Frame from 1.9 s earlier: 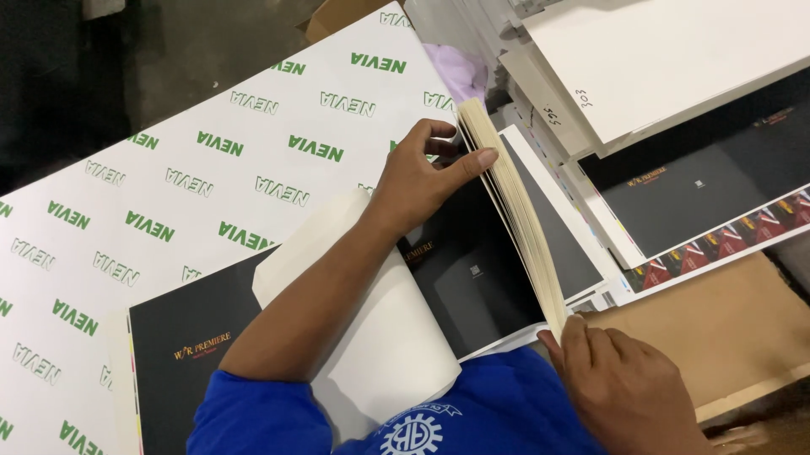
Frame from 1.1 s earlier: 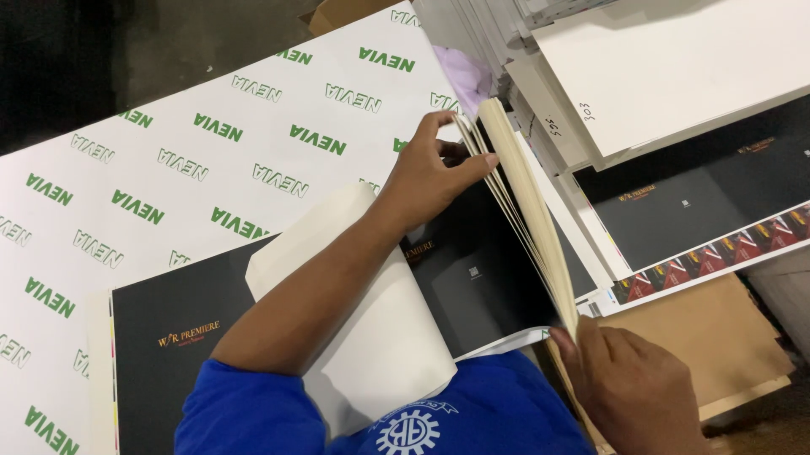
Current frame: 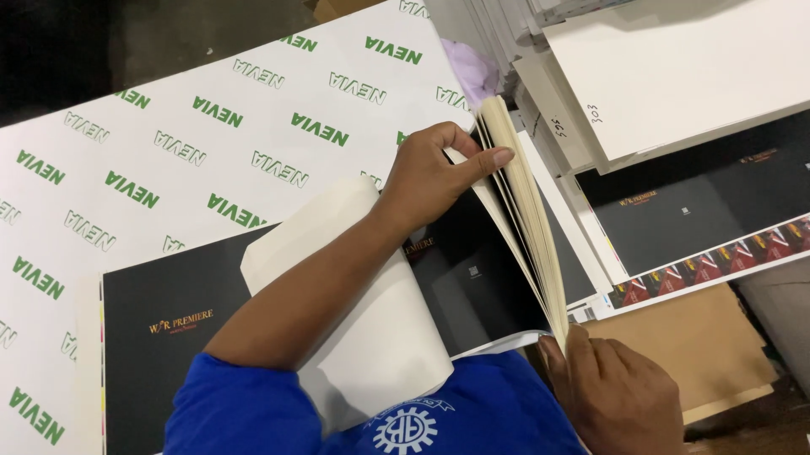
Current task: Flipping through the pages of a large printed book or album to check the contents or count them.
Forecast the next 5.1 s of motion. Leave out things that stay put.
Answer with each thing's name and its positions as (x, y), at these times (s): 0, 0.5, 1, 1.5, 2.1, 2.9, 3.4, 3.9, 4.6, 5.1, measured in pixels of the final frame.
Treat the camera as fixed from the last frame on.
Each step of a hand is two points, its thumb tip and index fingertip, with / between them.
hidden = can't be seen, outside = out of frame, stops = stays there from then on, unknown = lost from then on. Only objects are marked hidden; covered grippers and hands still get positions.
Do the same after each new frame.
left hand: (506, 159)/(473, 167) (502, 160)/(471, 169) (499, 161)/(472, 171) (489, 162)/(457, 115) (505, 163)/(468, 177) (500, 161)/(465, 174) (469, 161)/(470, 174) (501, 167)/(468, 176) (487, 166)/(442, 94) (505, 166)/(468, 174)
right hand: (548, 343)/(575, 337) (553, 340)/(577, 333) (553, 340)/(574, 336) (565, 332)/(586, 342) (539, 341)/(568, 332) (553, 336)/(573, 331) (549, 338)/(573, 328) (547, 340)/(570, 333) (575, 327)/(590, 323) (542, 351)/(567, 337)

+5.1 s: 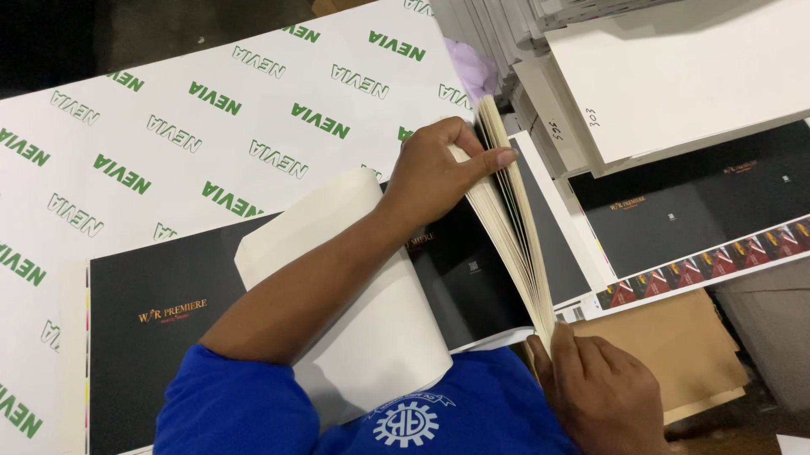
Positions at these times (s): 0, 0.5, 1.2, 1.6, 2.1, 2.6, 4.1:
left hand: (512, 160)/(474, 167) (510, 160)/(475, 165) (517, 153)/(475, 164) (513, 165)/(478, 164) (484, 165)/(466, 167) (475, 155)/(475, 163) (493, 166)/(462, 75)
right hand: (535, 346)/(561, 334) (543, 339)/(565, 325) (535, 348)/(559, 327) (538, 349)/(563, 337) (623, 289)/(614, 312) (570, 326)/(605, 366) (576, 321)/(596, 360)

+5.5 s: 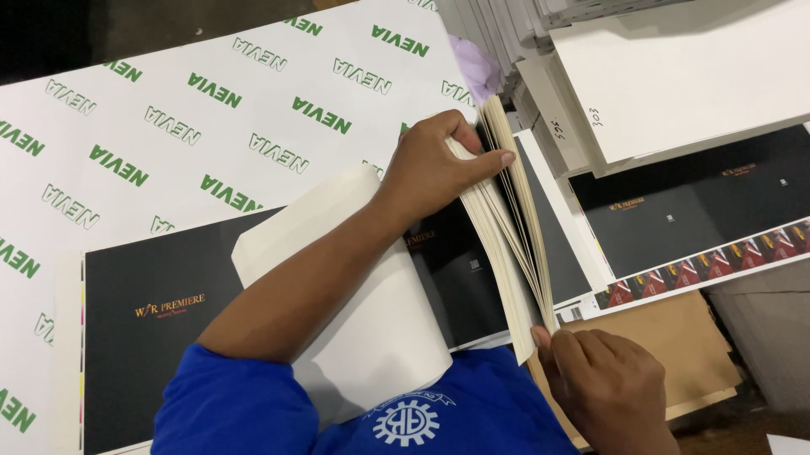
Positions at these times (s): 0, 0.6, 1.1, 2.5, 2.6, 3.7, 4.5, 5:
stack of black printed sheets with white backs: (475, 246) (482, 251) (486, 247) (495, 247) (492, 249) (495, 252) (482, 255) (481, 257)
left hand: (505, 162)/(470, 160) (480, 165)/(465, 160) (502, 158)/(478, 155) (520, 148)/(484, 170) (523, 152)/(483, 173) (483, 161)/(479, 167) (511, 171)/(474, 172) (511, 173)/(467, 175)
right hand: (542, 330)/(566, 362) (612, 285)/(622, 311) (569, 330)/(584, 355) (579, 324)/(594, 344) (575, 327)/(588, 340) (575, 325)/(598, 354) (547, 343)/(573, 371) (550, 336)/(579, 373)

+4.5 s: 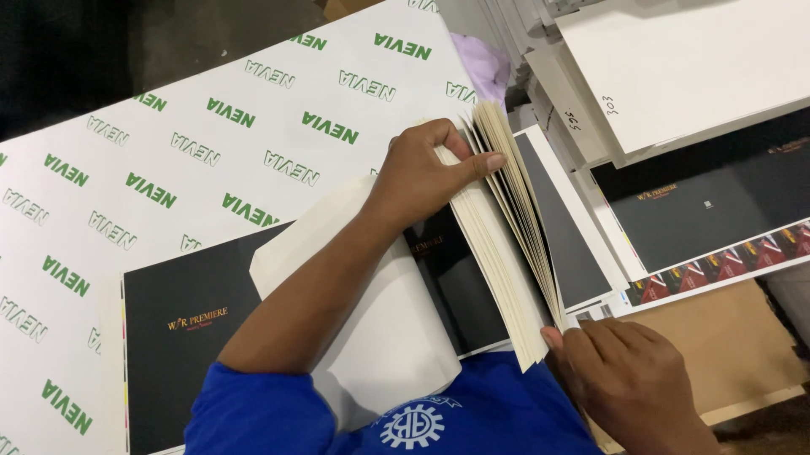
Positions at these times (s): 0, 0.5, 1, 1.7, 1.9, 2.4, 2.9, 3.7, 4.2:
left hand: (499, 165)/(464, 169) (500, 167)/(457, 172) (470, 170)/(455, 90) (496, 173)/(463, 168) (501, 175)/(462, 174) (498, 171)/(460, 171) (482, 177)/(459, 166) (473, 181)/(473, 128) (496, 165)/(463, 165)
right hand: (552, 335)/(580, 362) (555, 328)/(586, 364) (571, 311)/(600, 349) (547, 335)/(577, 364) (550, 334)/(578, 359) (553, 325)/(588, 365) (537, 334)/(569, 367) (560, 327)/(594, 363) (540, 343)/(569, 368)

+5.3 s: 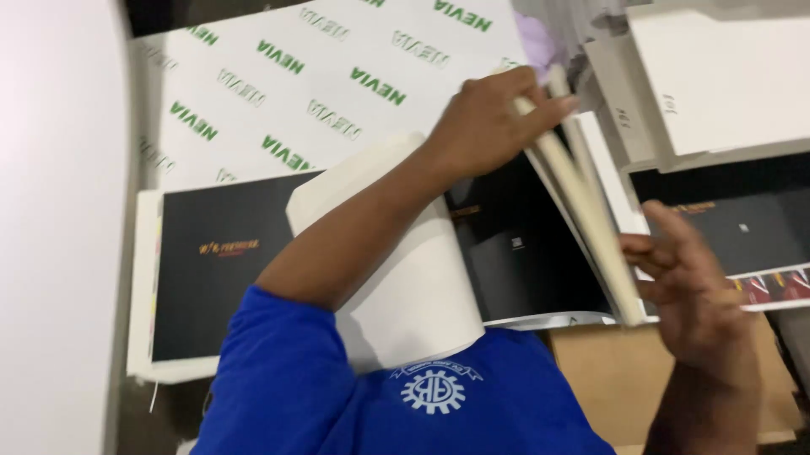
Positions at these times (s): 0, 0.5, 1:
stack of black printed sheets with white backs: (513, 227) (458, 261) (391, 249)
right hand: (746, 293)/(651, 212) (606, 245)/(586, 235) (598, 228)/(576, 225)

